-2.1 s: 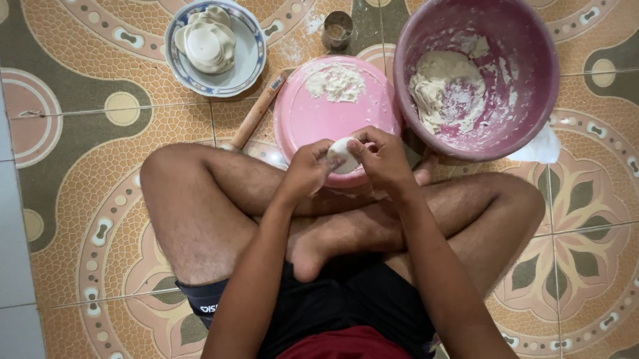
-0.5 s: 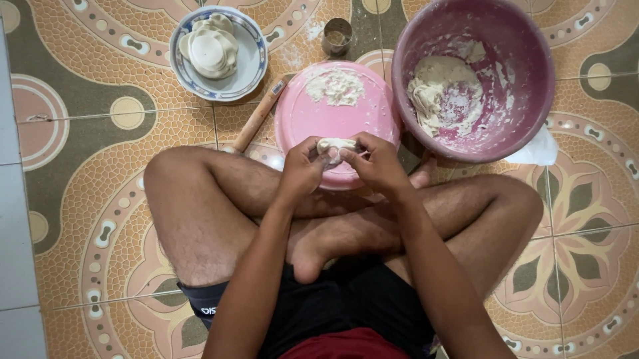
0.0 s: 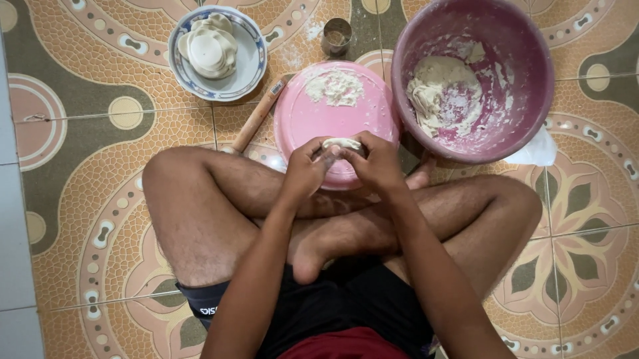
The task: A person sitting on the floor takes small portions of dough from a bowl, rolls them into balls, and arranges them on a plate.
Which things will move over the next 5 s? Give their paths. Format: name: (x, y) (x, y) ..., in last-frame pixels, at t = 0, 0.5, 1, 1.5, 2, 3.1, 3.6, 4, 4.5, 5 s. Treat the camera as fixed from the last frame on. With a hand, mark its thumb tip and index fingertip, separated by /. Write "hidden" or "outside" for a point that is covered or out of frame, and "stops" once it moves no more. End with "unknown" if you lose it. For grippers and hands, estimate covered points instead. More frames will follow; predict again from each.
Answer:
right hand: (341, 154)/(346, 147) (348, 152)/(335, 138) (349, 145)/(350, 133) (341, 158)/(340, 146) (338, 153)/(338, 156) (343, 141)/(343, 152) (340, 144)/(340, 147) (343, 144)/(342, 149) (340, 141)/(340, 142) (342, 150)/(342, 145)

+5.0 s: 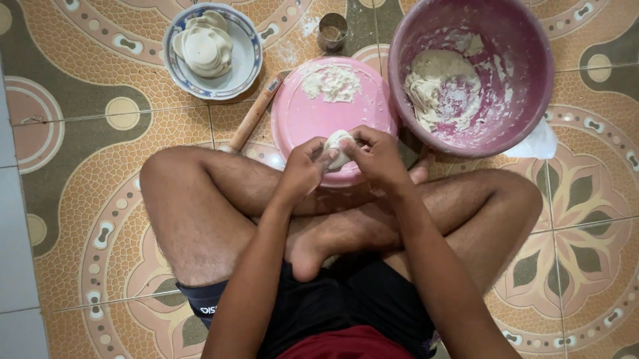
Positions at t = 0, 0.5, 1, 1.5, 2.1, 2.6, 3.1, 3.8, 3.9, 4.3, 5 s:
left hand: (338, 153)/(339, 147) (340, 158)/(340, 154) (341, 150)/(343, 146) (338, 155)/(336, 145) (335, 152)/(334, 143) (329, 146)/(328, 137) (341, 156)/(336, 142) (339, 154)/(339, 144) (340, 154)/(339, 144) (326, 149)/(324, 139) (333, 147)/(334, 137)
right hand: (341, 148)/(341, 142) (344, 152)/(345, 147) (350, 146)/(350, 140) (344, 152)/(343, 142) (346, 153)/(344, 144) (339, 149)/(337, 145) (344, 142)/(343, 146) (345, 144)/(345, 140) (345, 147)/(344, 141) (335, 176)/(338, 130) (339, 151)/(342, 142)

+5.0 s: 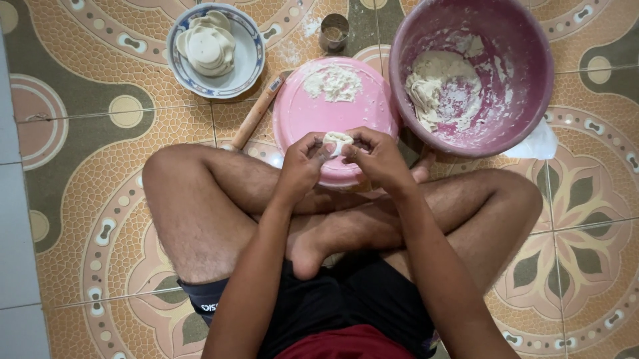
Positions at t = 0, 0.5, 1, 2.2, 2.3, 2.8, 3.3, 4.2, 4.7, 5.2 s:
left hand: (333, 147)/(334, 137) (334, 147)/(331, 138) (338, 152)/(334, 144) (329, 146)/(333, 144) (332, 146)/(336, 145) (337, 150)/(336, 146) (342, 155)/(341, 153) (328, 135)/(339, 144) (336, 151)/(334, 135) (332, 149)/(332, 140)

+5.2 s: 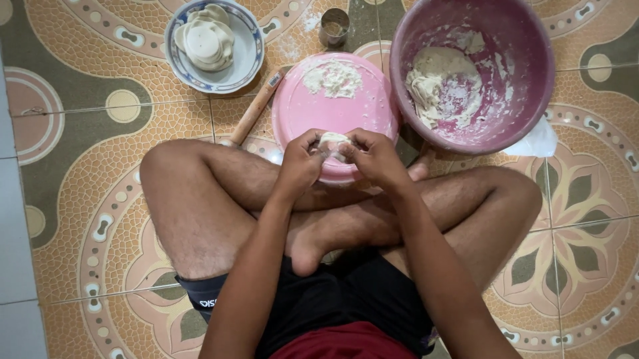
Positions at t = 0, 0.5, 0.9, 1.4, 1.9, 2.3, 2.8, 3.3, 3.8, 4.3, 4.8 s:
right hand: (342, 148)/(341, 145) (345, 139)/(344, 139) (346, 144)/(345, 148) (337, 150)/(340, 146) (342, 143)/(343, 140) (346, 138)/(349, 134) (346, 138)/(347, 136) (349, 135)/(348, 137) (340, 144)/(342, 139) (344, 142)/(345, 132) (343, 146)/(344, 131)

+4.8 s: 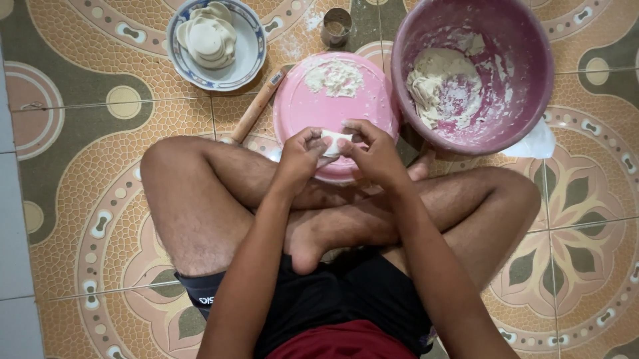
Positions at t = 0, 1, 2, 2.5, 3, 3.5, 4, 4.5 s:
left hand: (329, 140)/(326, 133) (334, 147)/(334, 143) (338, 150)/(338, 137) (337, 147)/(338, 140) (337, 148)/(338, 142) (338, 146)/(340, 143) (337, 149)/(334, 134) (335, 141)/(330, 133)

